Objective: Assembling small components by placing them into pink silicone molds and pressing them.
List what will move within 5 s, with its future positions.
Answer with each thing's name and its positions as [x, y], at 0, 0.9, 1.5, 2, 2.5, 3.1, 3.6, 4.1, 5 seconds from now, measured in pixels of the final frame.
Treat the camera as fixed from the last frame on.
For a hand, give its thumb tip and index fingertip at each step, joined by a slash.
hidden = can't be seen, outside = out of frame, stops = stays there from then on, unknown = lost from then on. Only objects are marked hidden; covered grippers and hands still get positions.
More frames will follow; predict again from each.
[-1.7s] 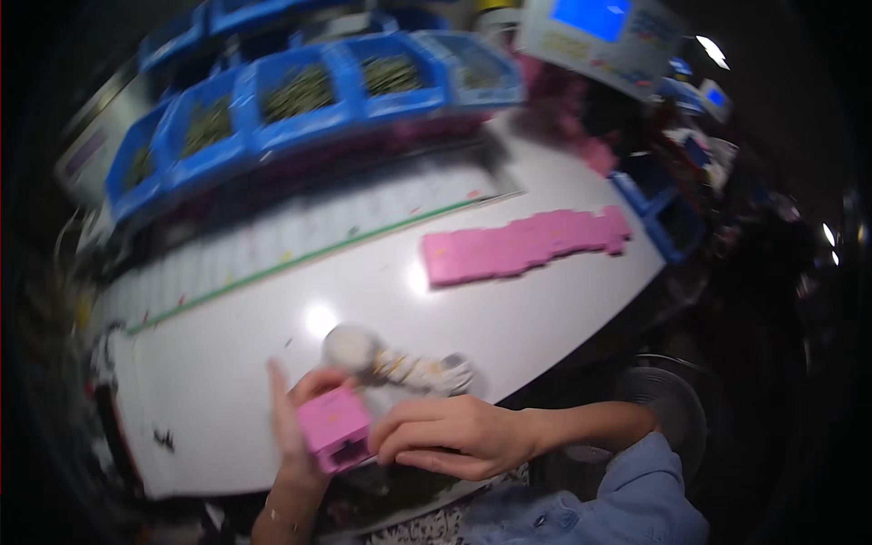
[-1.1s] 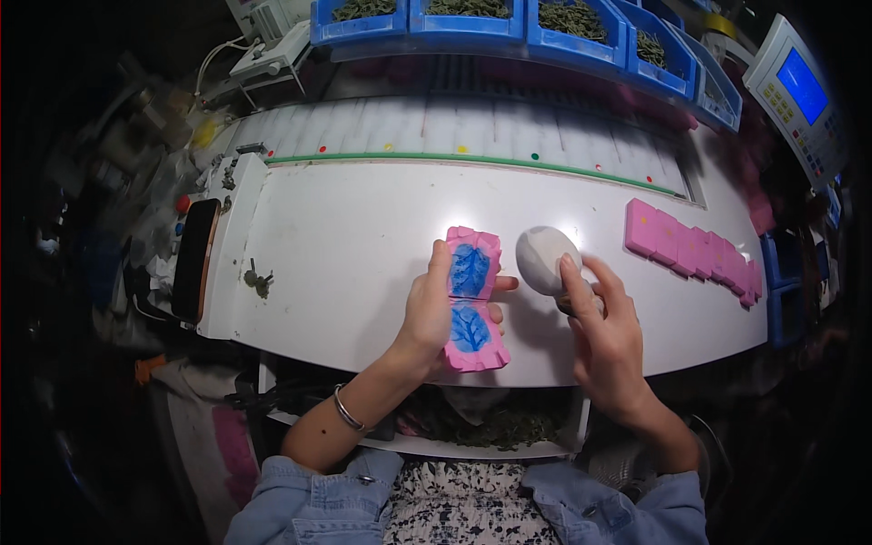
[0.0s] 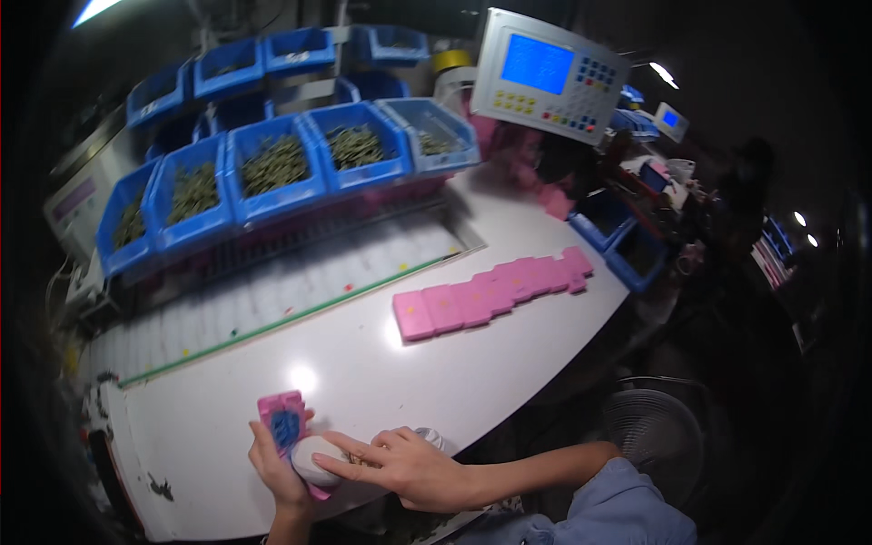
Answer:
pink mold with blue cavity: [287, 433] [296, 425] [321, 420] [306, 438] [100, 330] [117, 324] hidden hidden hidden
white cloth powder pouch: [331, 458] [416, 410] stops
long row of pink molds: [493, 292] [493, 292] [493, 292] [493, 292] [493, 292] [500, 293] [398, 320] [246, 404] [246, 404]
pink mold with yellow cavity: hidden [591, 257] [591, 257] hidden hidden [581, 257] [505, 270] [321, 355] [321, 355]
pink mold with blue writing: hidden [580, 282] hidden hidden hidden hidden [497, 298] [299, 380] [299, 380]
left hand: [244, 420]/[288, 410] [274, 415]/[283, 406] [312, 429]/[310, 410] [297, 425]/[312, 392] [122, 324]/[116, 335] [207, 319]/[201, 303] [304, 369]/[290, 328] [202, 360]/[193, 346] [341, 209]/[330, 188]
right hand: [390, 475]/[321, 453] [581, 134]/[580, 134] [339, 430]/[326, 402] [336, 434]/[327, 406] [434, 357]/[421, 348] [584, 257]/[591, 252] [495, 280]/[502, 252] [334, 325]/[334, 308] [446, 165]/[444, 161]

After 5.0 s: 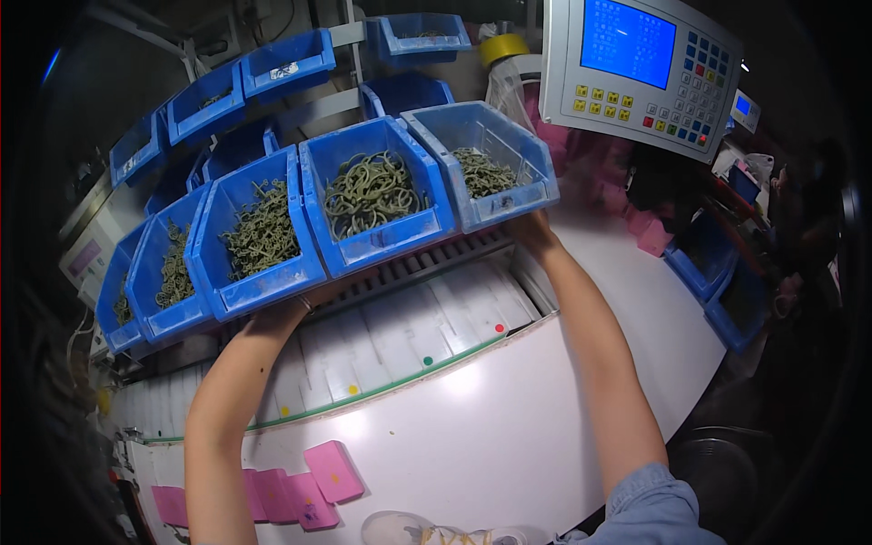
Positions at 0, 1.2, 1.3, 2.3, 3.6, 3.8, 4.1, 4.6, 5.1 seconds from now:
long row of pink molds: [264, 496] [264, 496] [264, 496] [264, 496] [242, 484] [250, 465] [255, 464] [237, 467] [237, 467]
short row of pink molds: hidden [532, 283] [533, 286] [580, 381] stops
pink mold with yellow cavity: [332, 471] [332, 471] [332, 471] [332, 471] [338, 473] [357, 454] [375, 452] outside outside
pink mold with blue writing: [312, 501] [312, 501] [312, 501] [312, 501] [313, 491] [329, 467] [332, 462] [322, 470] [322, 470]
left hand: [365, 264]/[350, 235] [470, 330]/[445, 274] [471, 332]/[449, 274] [537, 437]/[511, 379] [181, 509]/[171, 475] [185, 499]/[174, 466] [198, 494]/[179, 454] [289, 538]/[360, 540] [274, 541]/outside
right hand: [500, 190]/[497, 183] [587, 260]/[593, 243] [588, 260]/[594, 244] [658, 315]/[664, 304] [371, 507]/[326, 441] [377, 483]/[343, 419] [406, 472]/[358, 411] outside outside

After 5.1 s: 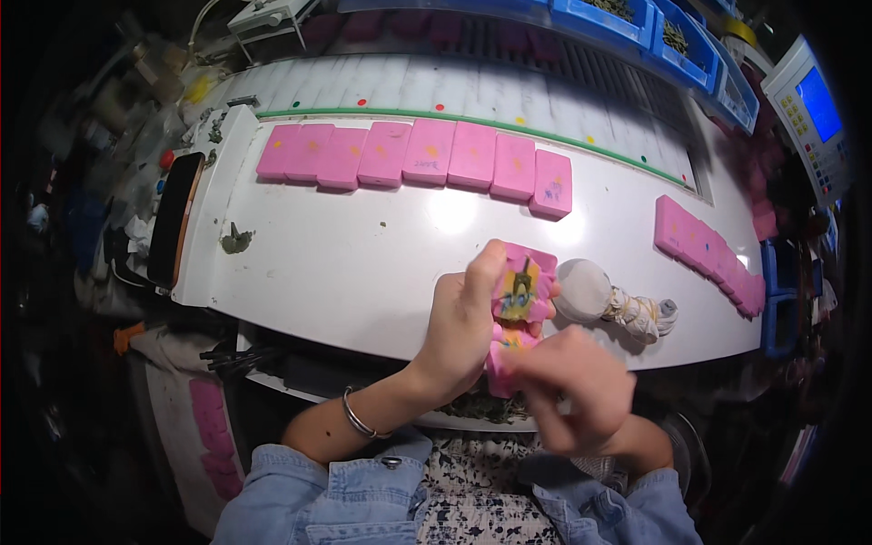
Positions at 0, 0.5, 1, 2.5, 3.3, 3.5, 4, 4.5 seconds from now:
pink mold with yellow cavity: [519, 313] [514, 328] [515, 327] [426, 291] [426, 291] [426, 291] hidden hidden
small pink and blue mold insert: [516, 305] [515, 315] [513, 315] [544, 305] [552, 287] [534, 286] [531, 288] [527, 268]
small olive green wax piece: [520, 286] [524, 302] [521, 305] [563, 290] [627, 202] hidden hidden hidden
left hand: [482, 232]/[541, 280] [493, 253]/[529, 310] [490, 254]/[527, 309] [515, 315]/[513, 265] [543, 308]/[532, 246] [526, 304]/[522, 273] [518, 301]/[519, 280] [508, 282]/[504, 263]
right hand: [524, 367]/[522, 337] [550, 283]/[544, 280] [555, 298]/[557, 304] [582, 282]/[565, 281] [652, 184]/[639, 193] outside [814, 123]/[817, 114] [822, 185]/[822, 182]

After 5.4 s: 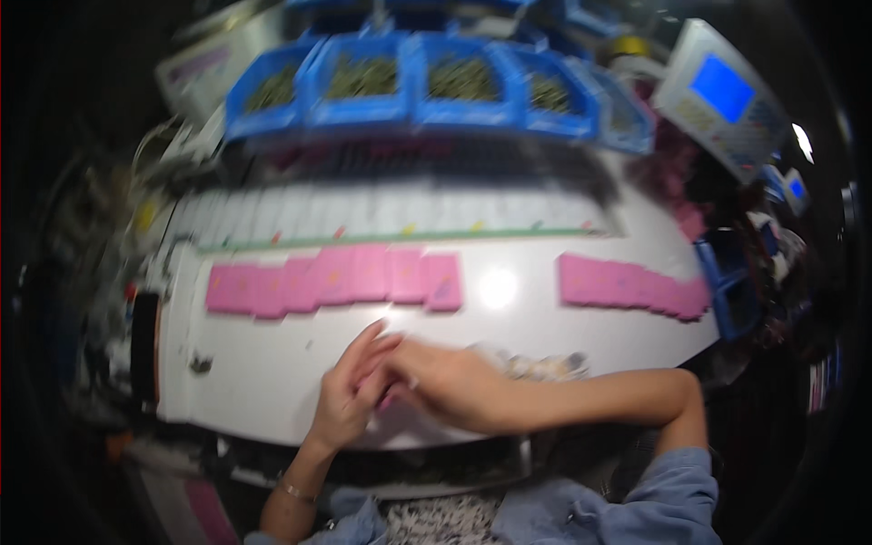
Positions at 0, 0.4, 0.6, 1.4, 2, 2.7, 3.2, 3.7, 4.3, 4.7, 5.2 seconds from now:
white cloth powder pouch: [534, 365] [534, 365] [534, 365] [412, 363] [515, 327] [539, 338] stops
pink mold with yellow cavity: [391, 388] [386, 370] [381, 371] [379, 386] [382, 371] [377, 370] [371, 372] [373, 366] [372, 371] [369, 374] [364, 371]
small pink and blue mold insert: [435, 365] [436, 368] [436, 368] [436, 368] [436, 368] [490, 320] [459, 362] [430, 398] [433, 379] [428, 365] [388, 379]
left hand: [385, 368]/[380, 324] [396, 392]/[369, 340] [402, 398]/[364, 337] [413, 402]/[328, 322] [407, 399]/[327, 325] [404, 400]/[327, 325] [397, 396]/[323, 327] [377, 388]/[335, 319] [389, 400]/[349, 328] [394, 403]/[348, 329] [399, 401]/[355, 330]
right hand: [407, 391]/[395, 367] [389, 332]/[393, 321] [488, 380]/[458, 336] [434, 387]/[380, 355] [514, 366]/[483, 321] [503, 331]/[494, 308] [456, 385]/[450, 357] [428, 415]/[427, 379] [453, 388]/[444, 369] [446, 375]/[438, 354] [427, 381]/[401, 371]

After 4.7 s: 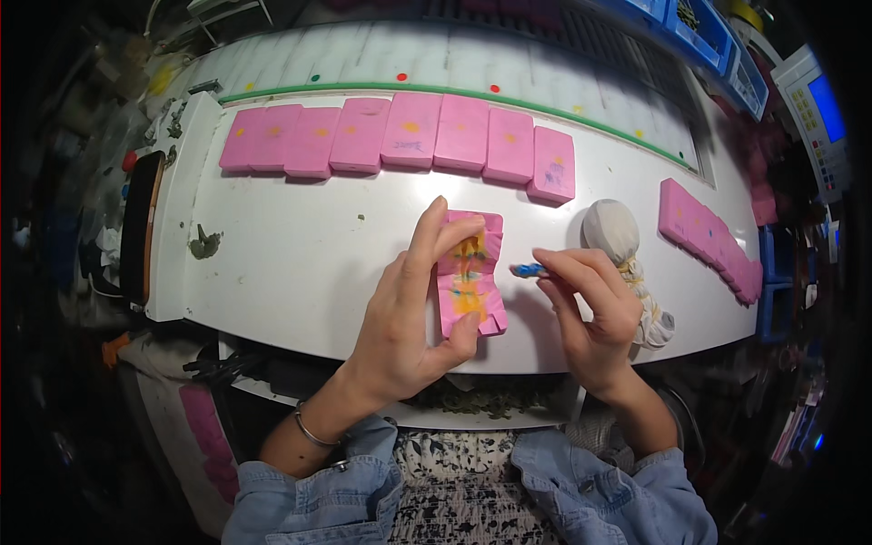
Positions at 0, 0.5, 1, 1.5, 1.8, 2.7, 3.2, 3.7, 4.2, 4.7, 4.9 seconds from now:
pink mold with yellow cavity: [470, 274] [471, 268] [484, 293] [478, 305] [492, 302] [238, 35] [236, 24] hidden hidden hidden hidden
pink mold with blue writing: [552, 165] [552, 165] [552, 165] [552, 165] [552, 165] [544, 163] [566, 188] [568, 280] [543, 328] [544, 322] [543, 316]
small pink and blue mold insert: [529, 271] [471, 281] [475, 285] hidden hidden hidden hidden hidden hidden hidden hidden
left hand: [473, 316]/[435, 203] [484, 314]/[446, 206] [504, 328]/[481, 222] [479, 314]/[461, 253] [470, 309]/[466, 264] [249, 40]/[237, 48] [406, 78]/[392, 62] [540, 232]/[573, 271] [521, 258]/[534, 308] [527, 256]/[542, 309] [515, 254]/[526, 303]
right hand: [540, 288]/[542, 259] [515, 292]/[492, 273] [502, 307]/[492, 274] [505, 308]/[517, 258] [500, 307]/[501, 269] [537, 227]/[545, 150] [554, 221]/[591, 135] [536, 330]/[616, 285] [564, 303]/[566, 283] [553, 307]/[562, 293] [551, 315]/[563, 304]

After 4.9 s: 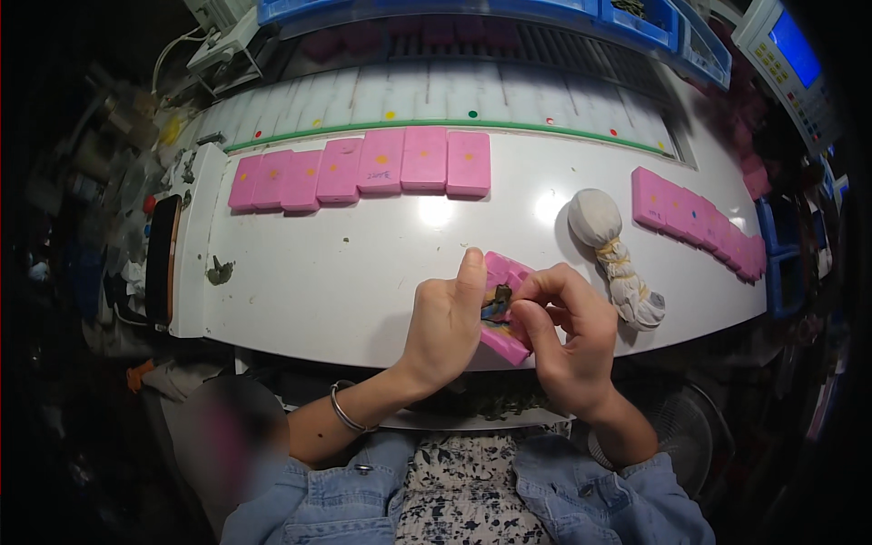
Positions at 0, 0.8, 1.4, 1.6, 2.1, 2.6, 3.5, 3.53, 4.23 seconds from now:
pink mold with blue writing: [505, 308] [489, 319] [489, 322] [489, 318] [468, 284] [429, 280] [429, 280] [429, 280] [457, 295]
small pink and blue mold insert: [490, 312] [484, 319] [479, 325] [478, 322] [519, 294] [523, 295] [467, 267] [458, 264] [369, 251]
small olive green wax piece: [501, 297] [495, 307] [489, 314] [488, 317] [539, 293] [545, 299] [565, 33] [565, 33] hidden
left hand: [471, 255]/[498, 301] [502, 284]/[512, 297] [474, 262]/[476, 320] [465, 255]/[468, 314] [476, 266]/[473, 268] [518, 333]/[507, 274] [478, 299]/[471, 241] [472, 298]/[460, 241] [483, 332]/[471, 266]
right hand: [513, 306]/[521, 295] [515, 312]/[507, 295] [504, 313]/[502, 298] [501, 316]/[504, 302] [555, 285]/[554, 285] [566, 272]/[547, 285] [586, 40]/[579, 41] outside [526, 247]/[515, 229]

